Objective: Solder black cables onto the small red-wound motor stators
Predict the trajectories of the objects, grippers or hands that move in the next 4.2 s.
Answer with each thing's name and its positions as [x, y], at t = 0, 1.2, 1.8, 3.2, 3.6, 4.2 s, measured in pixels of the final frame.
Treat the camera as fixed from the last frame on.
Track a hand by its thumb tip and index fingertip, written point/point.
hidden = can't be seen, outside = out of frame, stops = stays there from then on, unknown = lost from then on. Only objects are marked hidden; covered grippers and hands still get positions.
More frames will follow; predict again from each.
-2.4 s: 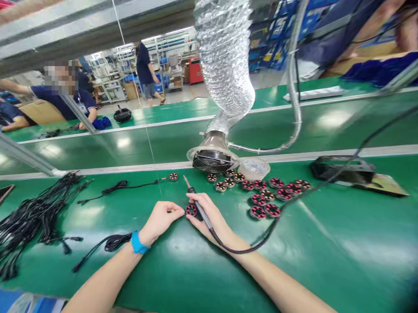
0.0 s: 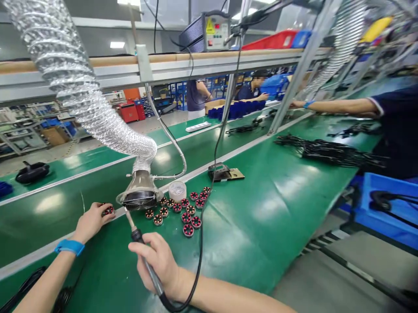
soldering iron: [144, 254] [141, 264] [141, 268] [133, 270] [132, 275] [131, 274]
black cable with red stator: [65, 294] [62, 264] outside outside stops
black cable with copper-red stator: [36, 276] [55, 252] outside outside stops
left hand: [112, 212]/[111, 207] [92, 253]/[86, 256] [40, 231]/[35, 224] outside unknown
right hand: [145, 257]/[129, 246] [140, 259]/[124, 256] [135, 266]/[125, 261] [127, 277]/[119, 266] [126, 281]/[118, 269] [126, 281]/[118, 272]

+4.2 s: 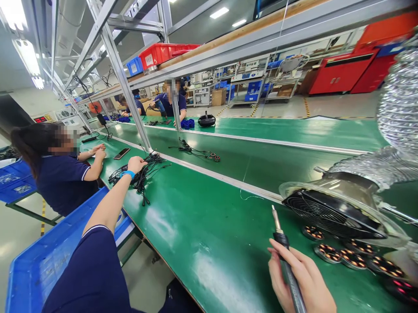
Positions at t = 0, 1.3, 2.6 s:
soldering iron: [284, 256] [295, 265] [290, 265]
pair of bundled black cables: [138, 169] [183, 204] [188, 207]
left hand: [147, 163]/[144, 166] [202, 209]/[196, 211] [187, 208]/[186, 207]
right hand: [273, 253]/[270, 239] [286, 255]/[278, 238] [279, 255]/[272, 239]

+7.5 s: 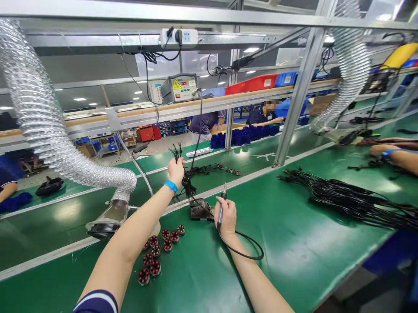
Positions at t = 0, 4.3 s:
soldering iron: [221, 209] [180, 280]
bunch of black cables: [185, 178] outside
left hand: [181, 158]/[184, 159] [58, 280]/[62, 280]
right hand: [219, 204]/[216, 198] [171, 273]/[173, 267]

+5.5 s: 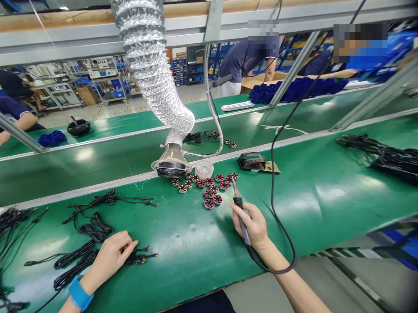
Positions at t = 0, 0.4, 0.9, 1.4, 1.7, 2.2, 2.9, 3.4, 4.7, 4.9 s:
soldering iron: [241, 216] [229, 221] [218, 218] [166, 202] [162, 194] [160, 199] [165, 202] [159, 202] stops
small red-wound stator: hidden hidden hidden hidden hidden hidden [161, 209] [153, 207] stops
thin solder wire: [127, 165] [127, 165] [134, 158] [116, 170] [110, 177] [113, 176] [117, 180] [117, 175] stops
left hand: [135, 240]/[128, 249] [138, 196]/[143, 192] [143, 186]/[144, 190] [142, 205]/[141, 207] [141, 212]/[140, 214] [141, 209]/[142, 213] [145, 206]/[149, 207] [151, 200]/[150, 206] stops
right hand: [235, 211]/[229, 206] [224, 219]/[215, 209] [213, 219]/[205, 210] [172, 208]/[162, 206] [168, 198]/[157, 197] [166, 205]/[154, 203] [161, 212]/[156, 204] [154, 211]/[149, 201] stops

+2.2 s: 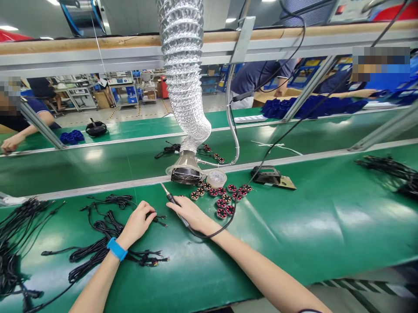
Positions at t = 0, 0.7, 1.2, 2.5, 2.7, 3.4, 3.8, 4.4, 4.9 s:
small red-wound stator: hidden [175, 214] [167, 210] [166, 209] [166, 209] [167, 208] [167, 208] [165, 208] [163, 211]
left hand: [156, 211]/[155, 215] [160, 208]/[163, 210] [165, 203]/[164, 209] [164, 205]/[163, 211] [163, 205]/[163, 211] [160, 206]/[159, 211] [158, 229]/[161, 223] [159, 213]/[160, 213] [160, 215]/[162, 215]
right hand: [180, 210]/[168, 206] [175, 216]/[171, 208] [168, 214]/[164, 204] [168, 213]/[164, 203] [168, 212]/[164, 203] [169, 212]/[164, 204] [168, 212]/[165, 203] [165, 213]/[163, 202] [163, 211]/[161, 205]

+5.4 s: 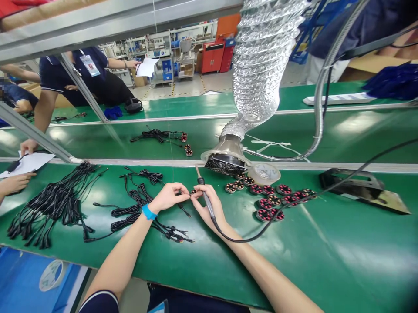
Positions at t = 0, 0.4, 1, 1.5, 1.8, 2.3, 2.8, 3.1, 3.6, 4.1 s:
soldering iron: [204, 193] [200, 192] [202, 192] [204, 194] [214, 194] [224, 196] [221, 198] [223, 198] [222, 197] [201, 192]
right hand: [194, 196]/[195, 189] [192, 196]/[189, 189] [196, 196]/[192, 189] [197, 196]/[193, 188] [208, 192]/[205, 182] [215, 191]/[208, 190] [211, 192]/[205, 192] [212, 192]/[206, 191] [212, 191]/[207, 190] [196, 191]/[191, 181]

